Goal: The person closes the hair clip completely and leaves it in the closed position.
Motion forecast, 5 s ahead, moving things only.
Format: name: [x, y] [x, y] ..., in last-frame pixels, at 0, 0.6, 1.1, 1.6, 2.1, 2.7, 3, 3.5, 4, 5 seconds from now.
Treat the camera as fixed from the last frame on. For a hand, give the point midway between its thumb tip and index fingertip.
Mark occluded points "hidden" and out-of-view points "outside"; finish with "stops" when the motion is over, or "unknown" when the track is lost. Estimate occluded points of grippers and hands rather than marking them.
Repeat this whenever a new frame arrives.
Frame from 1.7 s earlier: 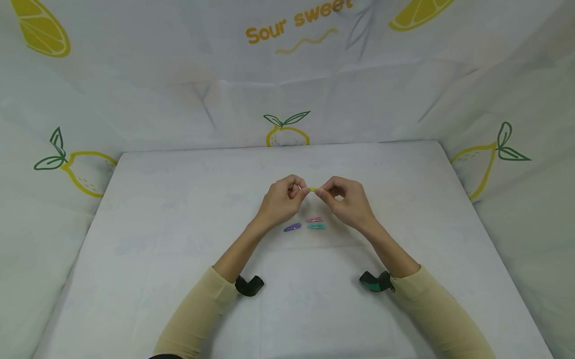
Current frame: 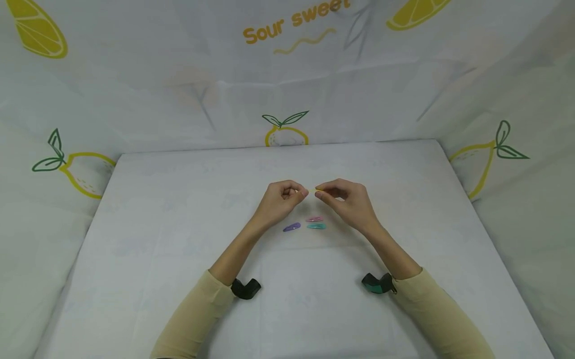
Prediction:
yellow hair clip: [313, 190] [313, 192] [315, 194] [315, 196] [315, 199] [316, 201] [316, 202] [315, 202] [314, 205] [314, 208]
left hand: [312, 194] [313, 196] [314, 198] [314, 200] [314, 202] [315, 205] [314, 205] [313, 206] [313, 208] [312, 212]
right hand: [324, 193] [326, 195] [326, 196] [328, 198] [328, 202] [330, 202] [330, 203] [330, 204] [330, 206] [329, 210]

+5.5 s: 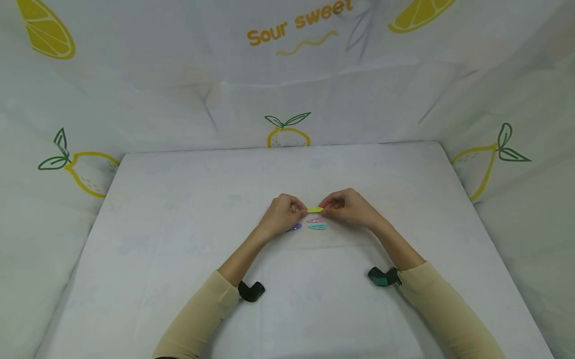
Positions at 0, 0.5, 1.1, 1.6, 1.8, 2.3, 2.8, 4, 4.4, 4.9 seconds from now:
left hand: [313, 214] [313, 214] [313, 215] [312, 217] [311, 219] [307, 221] [302, 226] [293, 230] stops
right hand: [329, 212] [329, 213] [328, 212] [328, 211] [326, 211] [320, 214] [311, 221] [304, 227] stops

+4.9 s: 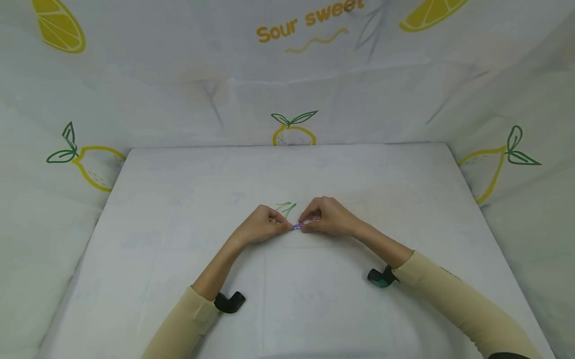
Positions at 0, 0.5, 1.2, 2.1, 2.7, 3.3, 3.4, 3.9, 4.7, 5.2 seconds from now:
purple hair clip: [297, 226] [298, 227] [298, 228] [298, 228] [297, 216] [300, 209] stops
left hand: [296, 230] [297, 229] [298, 231] [299, 233] [301, 220] [302, 213] stops
right hand: [307, 227] [308, 228] [309, 229] [309, 227] [308, 220] [311, 212] stops

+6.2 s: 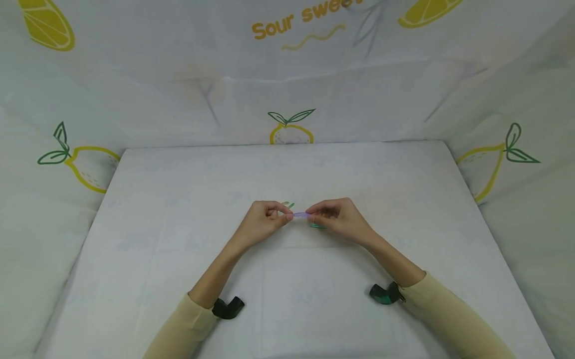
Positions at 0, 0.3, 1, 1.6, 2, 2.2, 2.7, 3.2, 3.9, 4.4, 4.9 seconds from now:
purple hair clip: [300, 214] [300, 216] [300, 222] [299, 225] stops
left hand: [299, 218] [298, 219] [296, 226] [295, 228] [295, 228] [295, 228] [295, 229] [294, 227] [288, 219] stops
right hand: [315, 218] [315, 220] [314, 226] [312, 228] [312, 228] [312, 228] [313, 227] [310, 225] [301, 212] [300, 208] [300, 207]

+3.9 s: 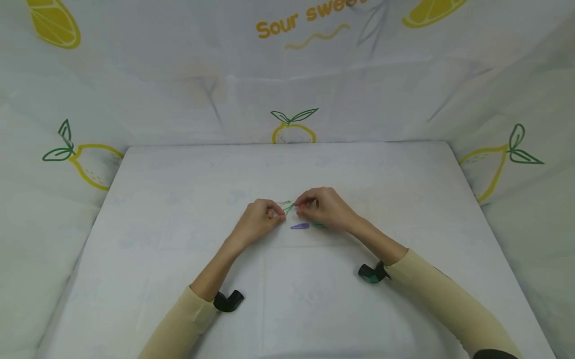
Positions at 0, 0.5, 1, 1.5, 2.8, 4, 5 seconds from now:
left hand: [290, 218] [288, 217] [287, 216] [290, 215] [294, 210] [293, 207] [294, 206]

